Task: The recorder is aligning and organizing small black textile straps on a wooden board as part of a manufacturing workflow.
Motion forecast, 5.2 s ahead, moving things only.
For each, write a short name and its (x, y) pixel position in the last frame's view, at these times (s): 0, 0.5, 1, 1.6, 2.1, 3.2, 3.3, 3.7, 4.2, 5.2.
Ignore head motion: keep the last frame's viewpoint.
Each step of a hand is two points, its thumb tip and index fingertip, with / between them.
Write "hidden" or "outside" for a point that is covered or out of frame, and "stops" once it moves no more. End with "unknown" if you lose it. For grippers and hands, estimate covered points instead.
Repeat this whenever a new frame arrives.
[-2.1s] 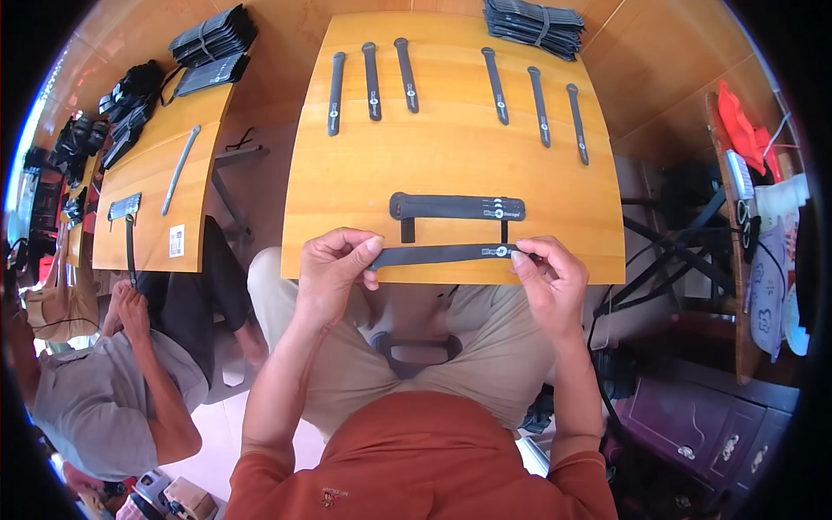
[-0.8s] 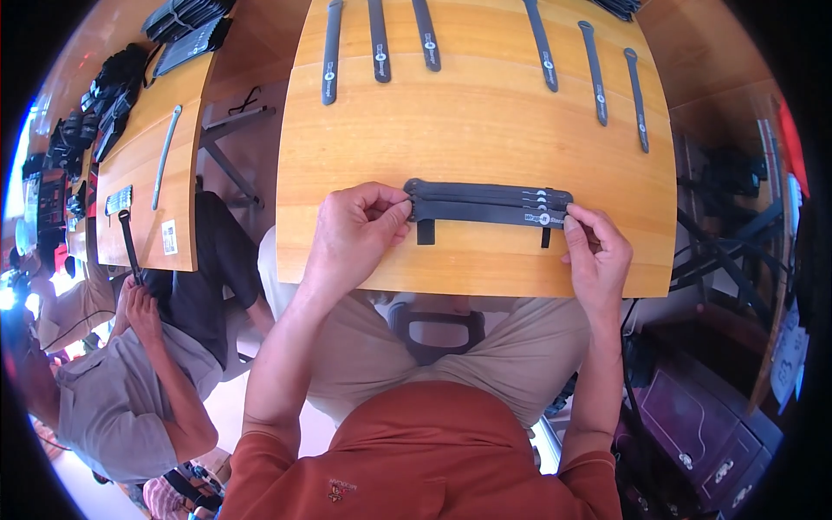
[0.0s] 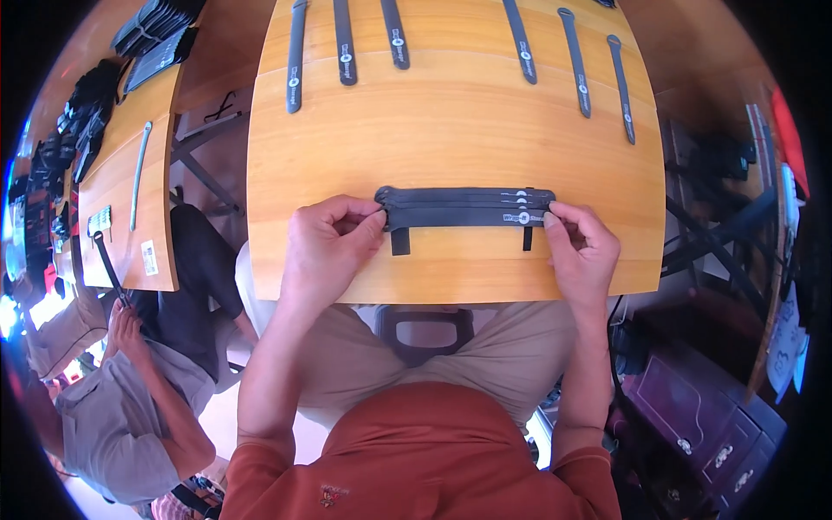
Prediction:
black strap with white logo: (520, 35) (520, 35) (520, 35) (520, 35) (520, 35) (520, 35) (520, 35) (520, 35) (523, 17) (506, 286)
left hand: (380, 214)/(379, 214) (379, 215)/(379, 215) (377, 217)/(375, 217) (382, 218)/(379, 215) (381, 220)/(377, 215) (438, 267)/(428, 205) (424, 271)/(413, 208) (407, 273)/(390, 210) (393, 264)/(379, 214) (424, 317)/(425, 284)
right hand: (548, 218)/(550, 209) (547, 219)/(549, 210) (545, 218)/(549, 210) (549, 219)/(551, 210) (548, 218)/(551, 211) (466, 255)/(479, 210) (479, 261)/(498, 212) (515, 142)/(532, 130) (541, 72)/(546, 63) (581, 284)/(570, 271)

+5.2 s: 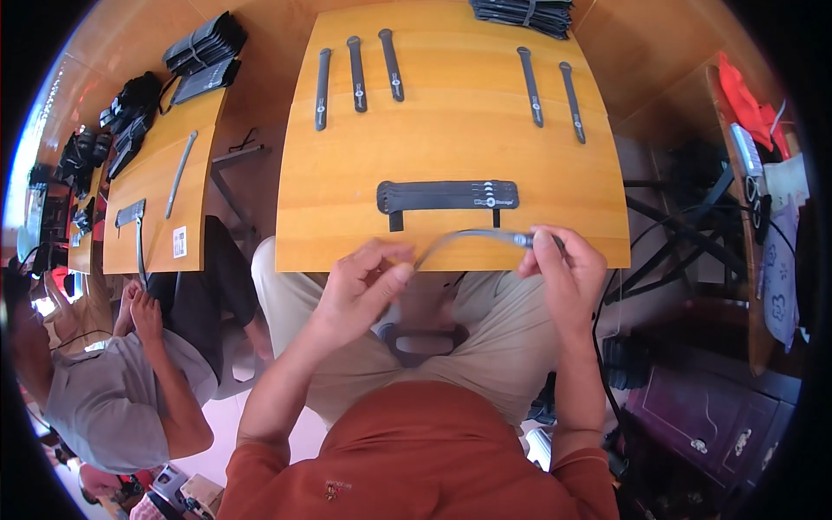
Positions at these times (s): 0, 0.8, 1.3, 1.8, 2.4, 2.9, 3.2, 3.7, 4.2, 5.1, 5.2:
black strap with white logo: (471, 233) (456, 271) (445, 228) (446, 213) stops
left hand: (413, 274)/(413, 249) (411, 291)/(417, 281) (383, 240)/(384, 233) (381, 217)/(383, 215) (381, 216)/(380, 217) stops
right hand: (537, 238)/(528, 233) (529, 257)/(525, 252) (519, 221)/(513, 216) (517, 210)/(516, 205) (517, 209)/(519, 205) (519, 209)/(519, 204) (519, 209)/(520, 204) (519, 211)/(519, 204) (514, 211)/(516, 203) stops

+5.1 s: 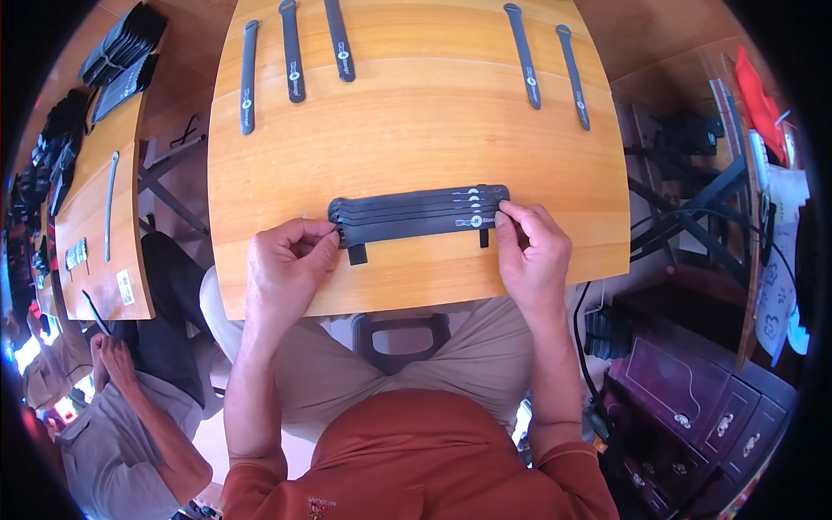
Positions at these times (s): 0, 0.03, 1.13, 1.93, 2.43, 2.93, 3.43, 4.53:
black strap with white logo: (575, 77) (575, 77) (575, 77) (575, 77) (575, 77) (619, 130) (422, 324) (419, 234)
left hand: (333, 236)/(334, 237) (333, 236)/(334, 237) (336, 234)/(331, 229) (386, 284)/(368, 223) (370, 287)/(348, 223) (390, 304)/(377, 262) (356, 291)/(377, 277) (337, 238)/(339, 234)
right hand: (501, 217)/(504, 206) (501, 217)/(504, 206) (505, 214)/(505, 203) (440, 263)/(451, 216) (577, 120)/(588, 114) (614, 178)/(615, 169) (511, 329)/(518, 322) (502, 232)/(501, 222)

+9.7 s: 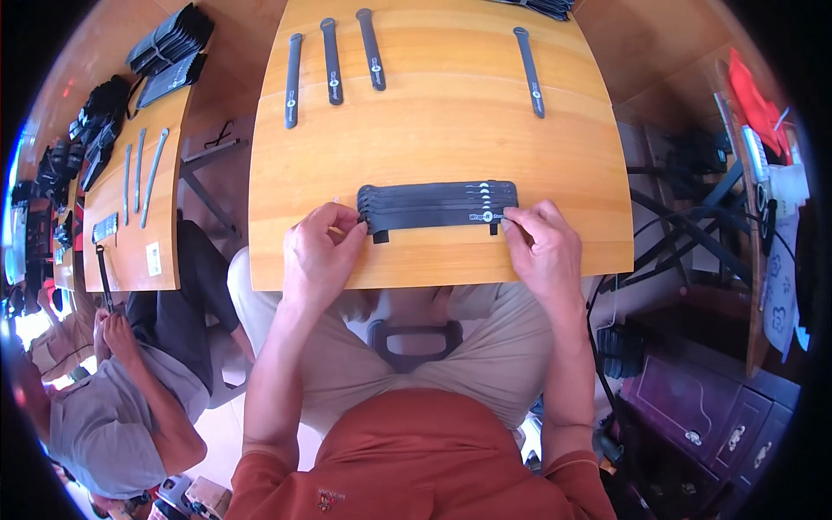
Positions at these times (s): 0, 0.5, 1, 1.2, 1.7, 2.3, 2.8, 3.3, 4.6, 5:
black strap with white logo: (530, 71) (530, 71) (530, 71) (531, 65) (397, 223) (440, 259) (433, 228) stops
left hand: (358, 228)/(350, 220) (434, 269)/(420, 209) (433, 271)/(419, 211) (434, 270)/(419, 210) (453, 237)/(460, 218) (369, 253)/(373, 264) (359, 229)/(362, 234) (360, 226)/(363, 226) (362, 233)/(360, 231) (362, 231)/(361, 233)
right hand: (509, 224)/(511, 214) (469, 240)/(473, 220) (524, 115)/(534, 116) (536, 107)/(544, 111) (495, 285)/(489, 274) (514, 266)/(513, 255) (511, 228)/(510, 222) (513, 220)/(510, 213) stops

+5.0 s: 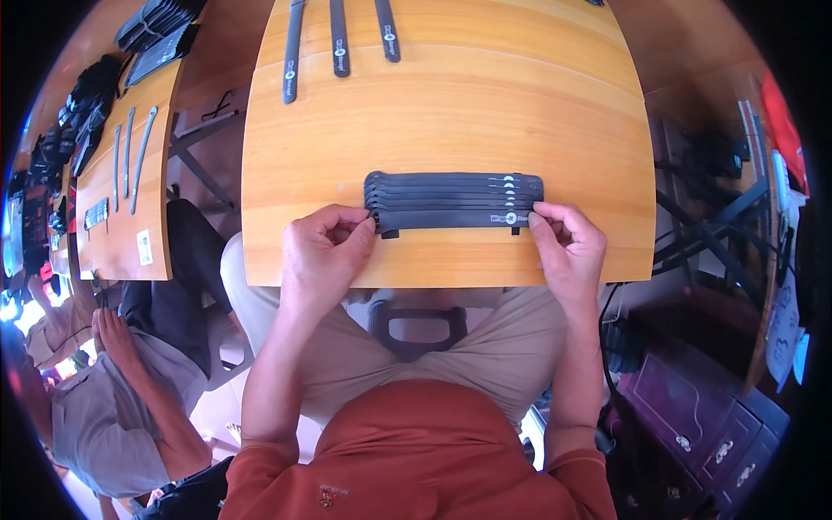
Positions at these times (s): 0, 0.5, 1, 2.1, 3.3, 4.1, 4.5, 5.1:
black strap with white logo: (387, 26) (387, 26) (387, 26) (387, 26) (387, 26) (387, 26) (387, 26) outside
left hand: (369, 221)/(367, 223) (367, 221)/(366, 223) (370, 222)/(368, 222) (368, 222)/(366, 224) (368, 218)/(361, 207) (405, 268)/(394, 207) (400, 273)/(386, 212) (408, 289)/(397, 228)
right hand: (533, 219)/(535, 210) (533, 220)/(535, 213) (536, 220)/(537, 212) (532, 218)/(535, 211) (532, 213)/(531, 206) (500, 252)/(522, 210) (472, 148)/(486, 135) (466, 33)/(473, 36)

